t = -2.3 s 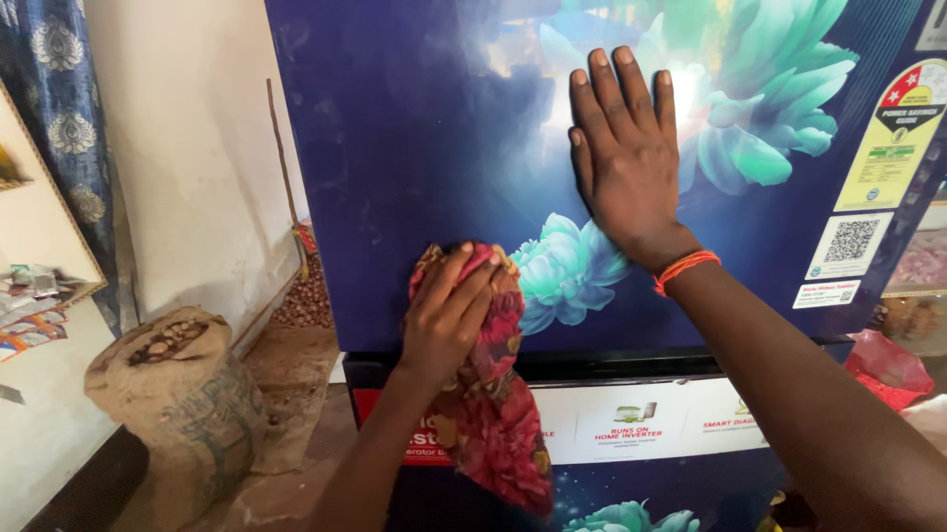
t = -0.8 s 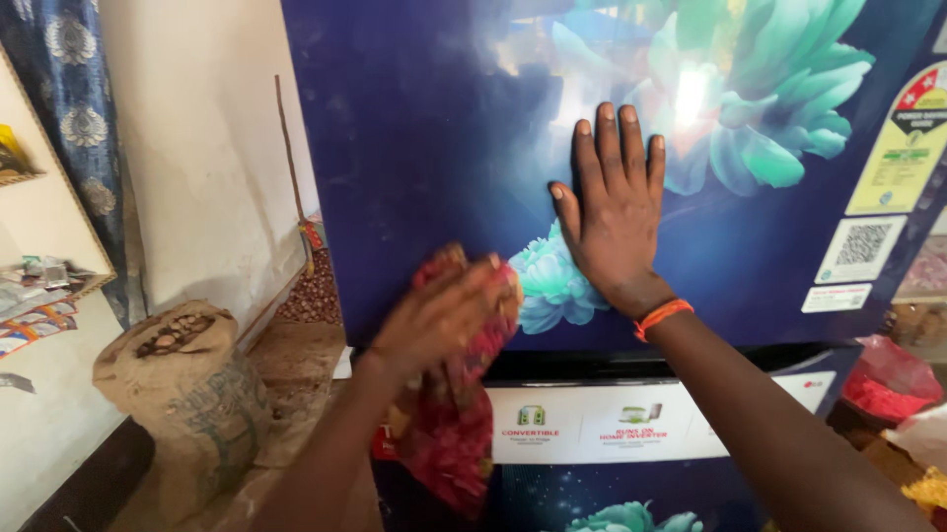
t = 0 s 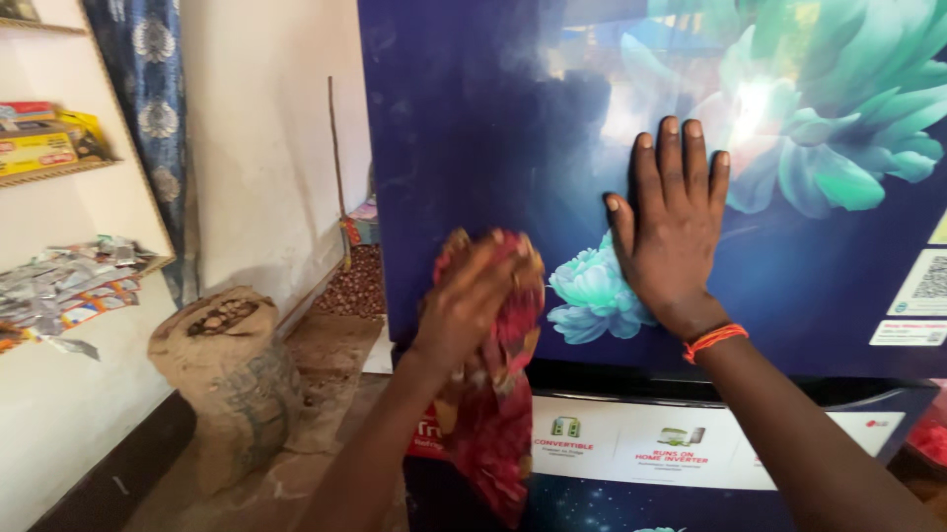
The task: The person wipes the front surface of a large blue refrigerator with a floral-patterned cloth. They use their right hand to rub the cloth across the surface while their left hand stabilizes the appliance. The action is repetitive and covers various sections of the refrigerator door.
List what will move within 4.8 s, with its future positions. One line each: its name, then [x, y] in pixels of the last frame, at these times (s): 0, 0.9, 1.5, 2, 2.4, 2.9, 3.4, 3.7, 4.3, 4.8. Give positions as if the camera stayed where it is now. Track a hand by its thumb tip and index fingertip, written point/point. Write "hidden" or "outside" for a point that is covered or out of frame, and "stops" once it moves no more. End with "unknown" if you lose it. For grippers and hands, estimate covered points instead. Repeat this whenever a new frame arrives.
red floral cloth: [491, 372] [439, 333] [522, 350] [599, 292] [533, 311] [491, 356] [515, 322] [499, 373] [425, 351] [405, 311]
left hand: [495, 273]/[512, 253] [430, 218]/[440, 203] [503, 197]/[503, 198] [436, 186]/[417, 148] [443, 236]/[417, 171] [440, 237]/[412, 168] [434, 237]/[410, 172] [408, 223]/[403, 157] [385, 223]/[372, 157] [389, 238]/[370, 173]
right hand: [611, 197]/[645, 136] [609, 202]/[644, 143] [497, 289]/[513, 192] [568, 164]/[534, 99] [491, 200]/[441, 157] [494, 228]/[453, 195] [495, 203]/[456, 170] [446, 271]/[408, 244] [425, 228]/[377, 190] [414, 197]/[365, 148]

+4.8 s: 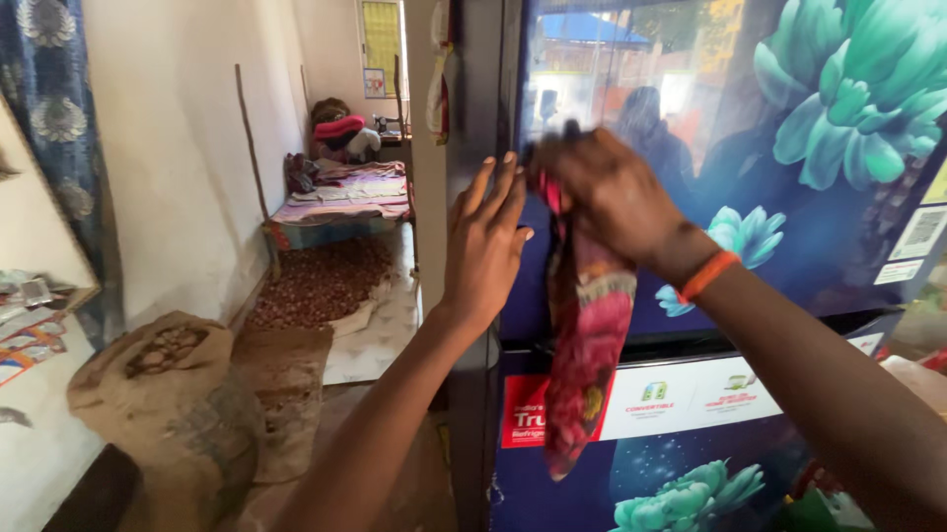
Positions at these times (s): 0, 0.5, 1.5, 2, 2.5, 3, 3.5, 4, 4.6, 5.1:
red floral cloth: [586, 303] [603, 273] [596, 328] [583, 358] [577, 369] [588, 378] [600, 382] [647, 356] [683, 256] [749, 184]
left hand: [527, 236]/[521, 173] [526, 234]/[524, 175] [518, 238]/[518, 198] [485, 251]/[512, 207] [492, 302]/[511, 261] [492, 326]/[506, 285] [499, 332]/[520, 294] [553, 340]/[557, 296] [608, 258]/[610, 201] [623, 81]/[618, 21]
right hand: [575, 194]/[536, 149] [570, 132]/[530, 107] [586, 215]/[543, 174] [569, 251]/[537, 225] [554, 272]/[527, 243] [561, 280]/[536, 254] [583, 294]/[565, 270] [636, 258]/[621, 226] [702, 108]/[701, 63] [738, 40]/outside

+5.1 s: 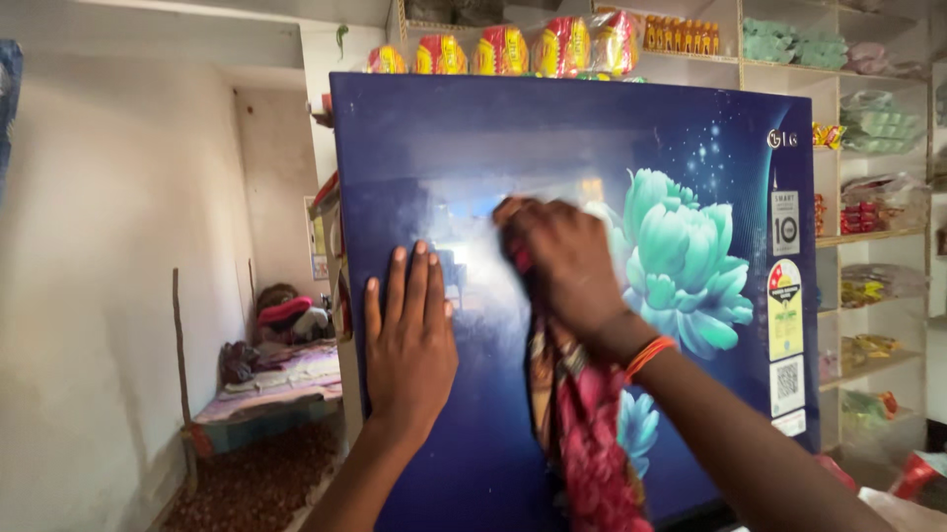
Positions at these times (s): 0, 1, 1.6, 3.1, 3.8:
red floral cloth: [580, 387] [559, 309] [567, 307] [711, 322] [702, 309]
left hand: [447, 305]/[430, 260] [441, 311]/[427, 263] [439, 311]/[426, 263] [607, 230]/[594, 191] [621, 239]/[596, 194]
right hand: [536, 263]/[513, 216] [528, 141]/[506, 86] [553, 127]/[540, 81] [655, 176]/[651, 154] [675, 138]/[686, 128]

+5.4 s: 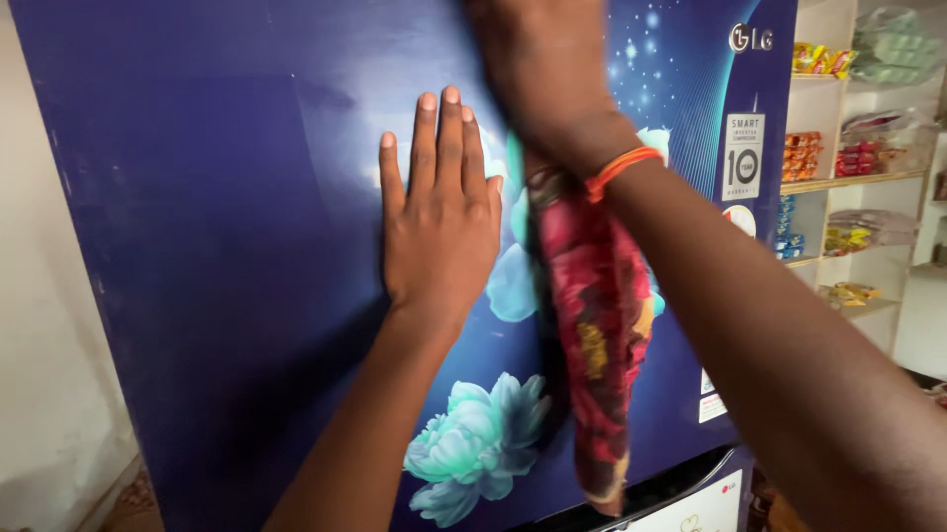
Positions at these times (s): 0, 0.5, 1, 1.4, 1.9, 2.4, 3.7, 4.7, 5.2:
red floral cloth: [589, 281] [676, 288] [735, 277] [784, 268] [747, 330] [793, 327] [821, 344] [809, 354] [826, 395]
left hand: [498, 179]/[464, 116] [497, 180]/[485, 113] [493, 180]/[484, 116] [496, 178]/[485, 115] [530, 192]/[579, 125] [581, 185]/[611, 121] stops
right hand: [484, 12]/[480, 4] [603, 42]/[613, 12] unknown

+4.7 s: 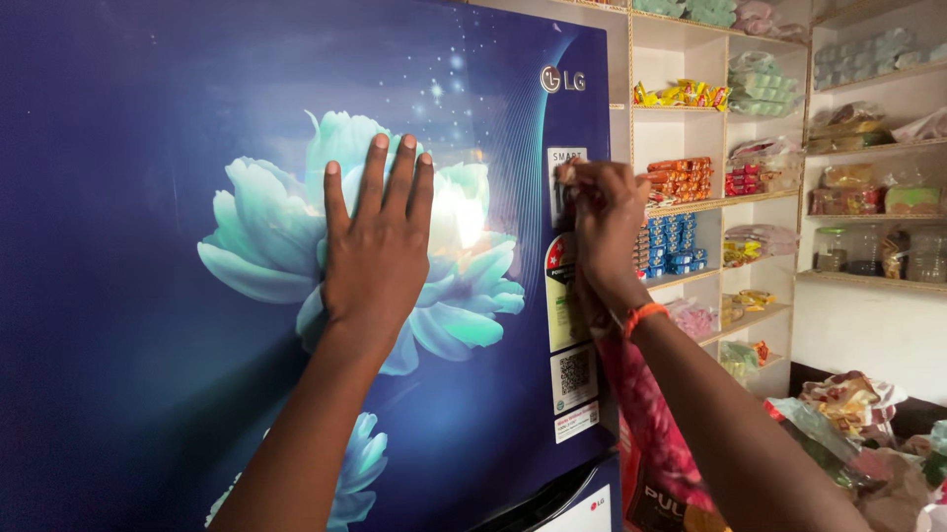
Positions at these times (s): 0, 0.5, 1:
red floral cloth: [633, 369] [642, 409] [627, 434]
right hand: [577, 187]/[575, 177] [569, 228]/[563, 214] [574, 298]/[568, 279]

